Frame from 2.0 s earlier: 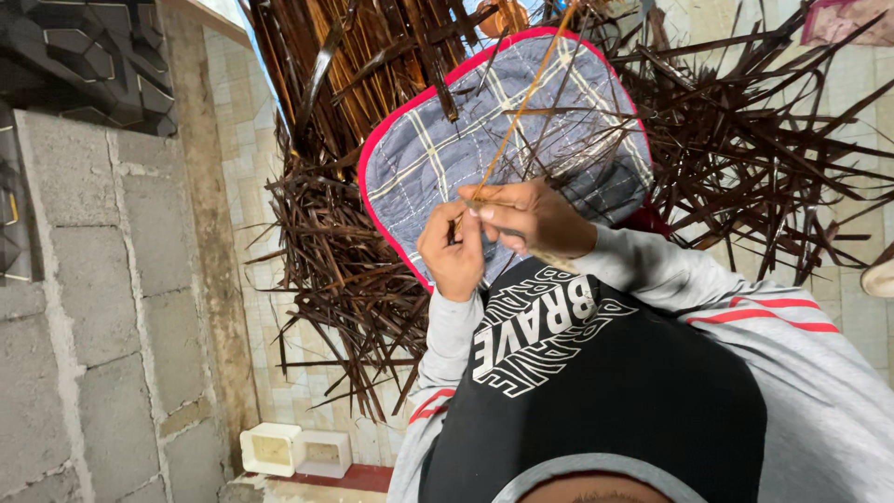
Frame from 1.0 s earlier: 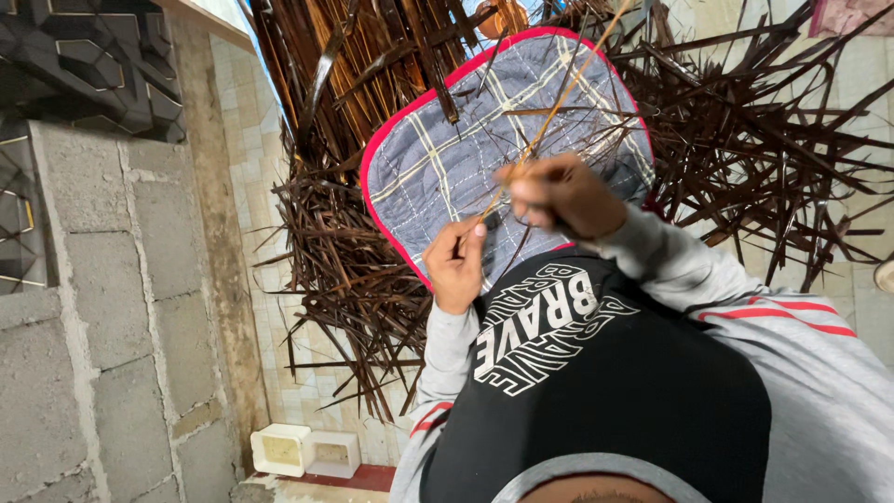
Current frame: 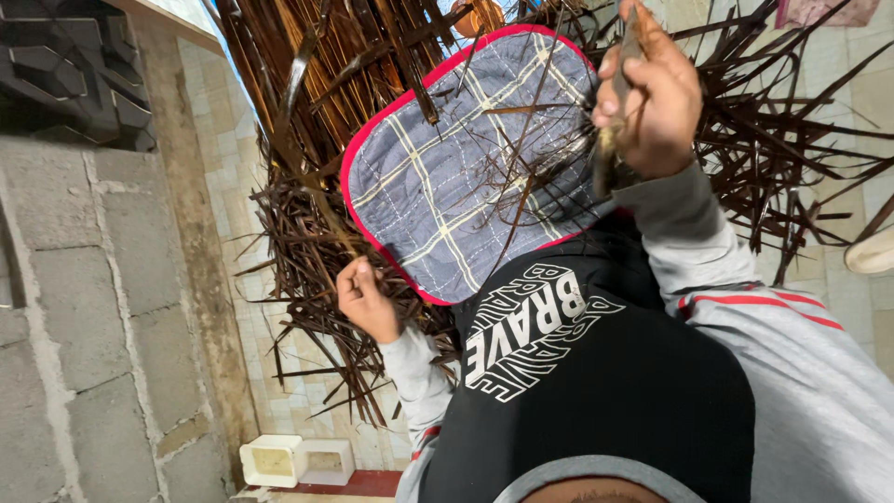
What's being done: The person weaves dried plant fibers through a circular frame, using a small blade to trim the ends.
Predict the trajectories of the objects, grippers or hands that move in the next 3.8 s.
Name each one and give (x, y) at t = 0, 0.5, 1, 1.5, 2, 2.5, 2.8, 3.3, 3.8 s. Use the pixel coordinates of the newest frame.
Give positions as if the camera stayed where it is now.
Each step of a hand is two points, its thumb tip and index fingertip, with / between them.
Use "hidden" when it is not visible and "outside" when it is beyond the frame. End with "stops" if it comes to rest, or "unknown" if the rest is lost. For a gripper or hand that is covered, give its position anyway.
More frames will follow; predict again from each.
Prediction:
small knife: (617, 101) (501, 139) (495, 183) outside (571, 37) (581, 95) (583, 101) (584, 105) (581, 112)
thin golden palm rib: (310, 198) (297, 117) (304, 34) outside outside hidden hidden hidden hidden
left hand: (361, 264)/(364, 259) (390, 220)/(391, 214) (421, 143)/(422, 134) (481, 148)/(488, 145) (485, 196)/(515, 175) (579, 305)/(627, 239) (564, 292)/(607, 228) (574, 272)/(604, 210) (587, 269)/(607, 212)
right hand: (630, 63)/(622, 7) (497, 160)/(493, 116) (487, 204)/(498, 190) (533, 9)/(555, 6) (550, 50)/(571, 46) (557, 102)/(569, 108) (561, 107)/(572, 114) (560, 111)/(569, 112) (557, 121)/(567, 120)

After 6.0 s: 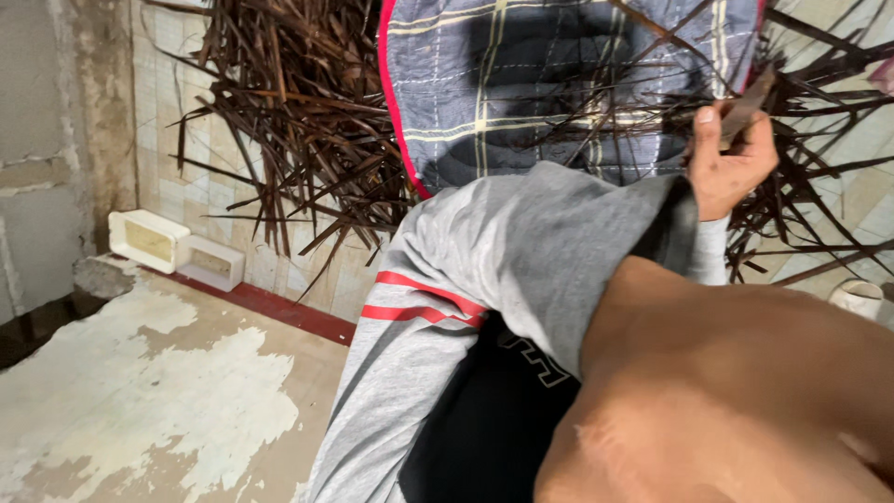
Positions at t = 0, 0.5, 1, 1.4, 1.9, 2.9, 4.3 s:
small knife: (745, 109) (751, 112) (741, 106) (707, 116) (678, 92) (613, 121) (764, 101)
right hand: (712, 109)/(715, 112) (713, 111)/(715, 122) (709, 109)/(716, 103) (682, 117)/(687, 109) (663, 112)/(661, 100) (609, 143)/(617, 85) (717, 119)/(721, 124)

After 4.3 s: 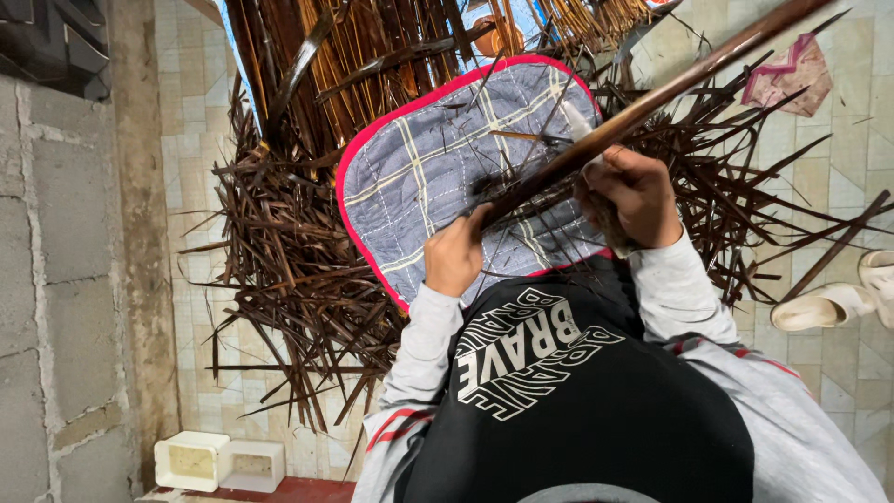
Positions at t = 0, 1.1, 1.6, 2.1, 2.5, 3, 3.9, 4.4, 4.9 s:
small knife: (592, 161) (765, 128) (831, 144) (863, 176) (651, 152) (548, 204) (612, 200) hidden hidden
long brown palm leaflet with stiff rib: (636, 115) (578, 136) (509, 153) (98, 188) (425, 148) (667, 77) (473, 119) (369, 158) (441, 150)
limp brown leaf strip: hidden hidden hidden (430, 146) (521, 135) (464, 148) (507, 180) (591, 162) (608, 201)
left hand: (474, 228)/(489, 208) (280, 271)/(275, 261) (255, 270)/(265, 262) (260, 254)/(258, 240) (413, 231)/(428, 189) (501, 220)/(509, 209) (448, 200)/(463, 187) (419, 199)/(422, 182) (467, 202)/(474, 197)
right hand: (572, 181)/(576, 183) (770, 102)/(769, 123) (869, 101)/(858, 108) outside (609, 155)/(620, 124) (508, 222)/(524, 213) (569, 198)/(577, 209) unknown

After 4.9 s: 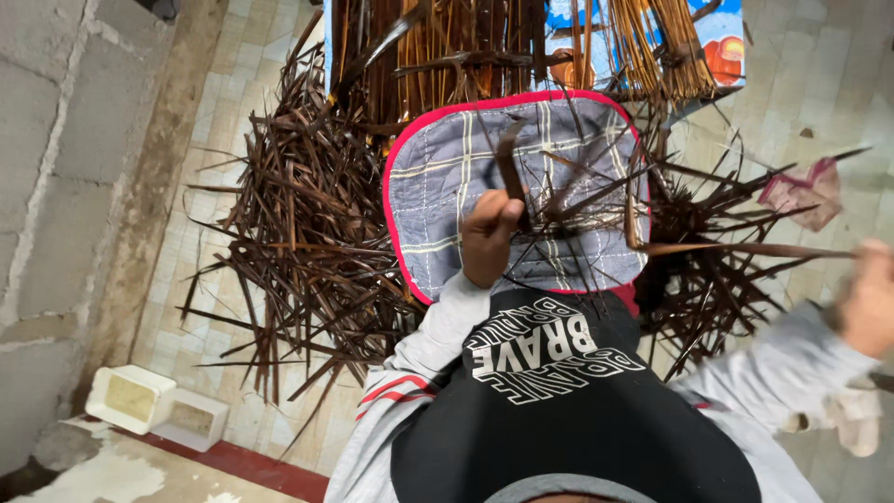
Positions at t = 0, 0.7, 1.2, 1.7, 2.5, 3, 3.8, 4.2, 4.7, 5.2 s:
small knife: hidden (617, 216) (595, 229) (619, 226) (654, 223) (553, 214) (554, 211) (556, 211) (588, 203) (702, 159)
long brown palm leaflet with stiff rib: (508, 147) (569, 123) (391, 83) (288, 131) (466, 81) (536, 98) (589, 98) (642, 114) (683, 132) (699, 150)
limp brown leaf strip: (643, 240) (575, 175) (541, 171) (736, 187) hidden hidden hidden hidden hidden hidden
left hand: (518, 202)/(525, 199) (552, 224)/(558, 209) (553, 204)/(551, 223) (406, 156)/(421, 151) (475, 173)/(485, 150) (499, 188)/(507, 167) (524, 199)/(526, 173) (527, 199)/(529, 182) (539, 215)/(546, 209) (475, 248)/(484, 240)
right hand: (844, 262)/(865, 245) (577, 200)/(582, 206) (572, 215)/(583, 232) (865, 236)/(860, 254) (675, 198)/(635, 187) (552, 225)/(546, 185) (549, 223)/(550, 187) (551, 223)/(552, 188) (580, 208)/(587, 199) (691, 173)/(705, 152)

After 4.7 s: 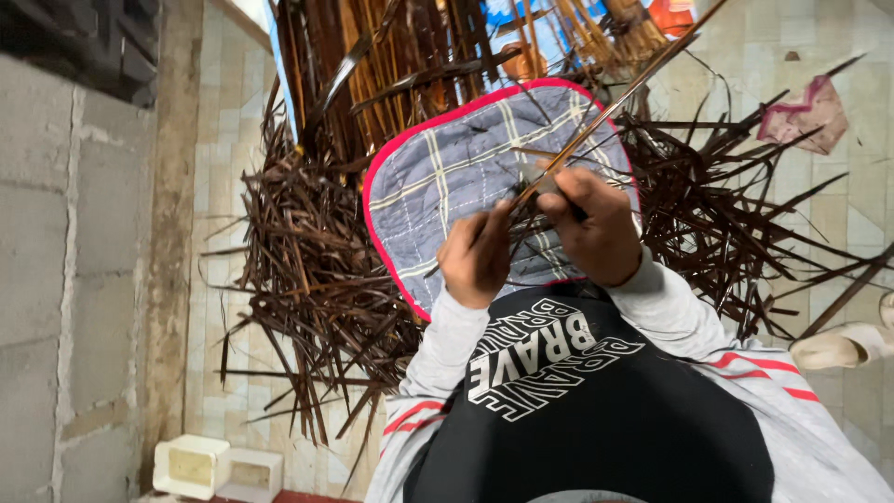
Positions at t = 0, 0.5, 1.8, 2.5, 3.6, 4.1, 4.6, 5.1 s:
small knife: (550, 190) (652, 121) (568, 188) (598, 182) (700, 134) (619, 159) (544, 218) (566, 248)
long brown palm leaflet with stiff rib: (622, 101) (646, 113) (600, 134) (594, 159) (500, 238) (592, 154) (595, 123) (652, 138)
left hand: (504, 213)/(508, 207) (456, 257)/(462, 248) (503, 241)/(510, 235) (453, 230)/(461, 222) (360, 238)/(313, 243) (537, 216)/(542, 196) (536, 215)/(536, 194) (533, 213)/(538, 214)
right hand: (543, 197)/(549, 187) (644, 137)/(654, 113) (553, 200)/(570, 183) (575, 171)/(591, 169) (694, 127)/(709, 121) (605, 160)/(616, 146) (536, 235)/(531, 183) (559, 237)/(544, 195)

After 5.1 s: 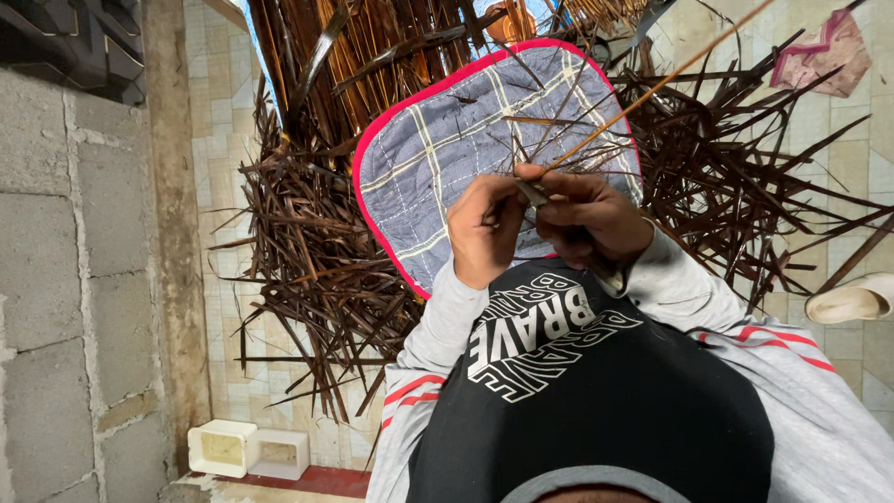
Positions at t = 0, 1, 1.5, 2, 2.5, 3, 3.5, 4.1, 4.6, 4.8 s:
small knife: (559, 224) (585, 217) (610, 199) (655, 174) (630, 180) (583, 220) (643, 194) (682, 163) (706, 168) (746, 159)
long brown palm leaflet with stiff rib: (643, 99) (658, 84) (646, 98) (638, 111) (648, 105) (646, 110) (635, 119) (627, 125) (634, 128) (620, 146)
left hand: (522, 189)/(526, 190) (501, 213)/(509, 211) (495, 233)/(500, 228) (454, 249)/(457, 246) (462, 224)/(464, 214) (504, 208)/(516, 202) (471, 232)/(482, 227) (430, 249)/(432, 244) (427, 251)/(429, 241) (392, 254)/(393, 245)
right hand: (551, 212)/(532, 169) (570, 202)/(540, 166) (598, 177)/(569, 141) (651, 143)/(629, 91) (626, 150)/(618, 99) (571, 199)/(553, 163) (632, 162)/(613, 114) (685, 126)/(679, 78) (721, 111)/(716, 70) (772, 103)/(778, 56)

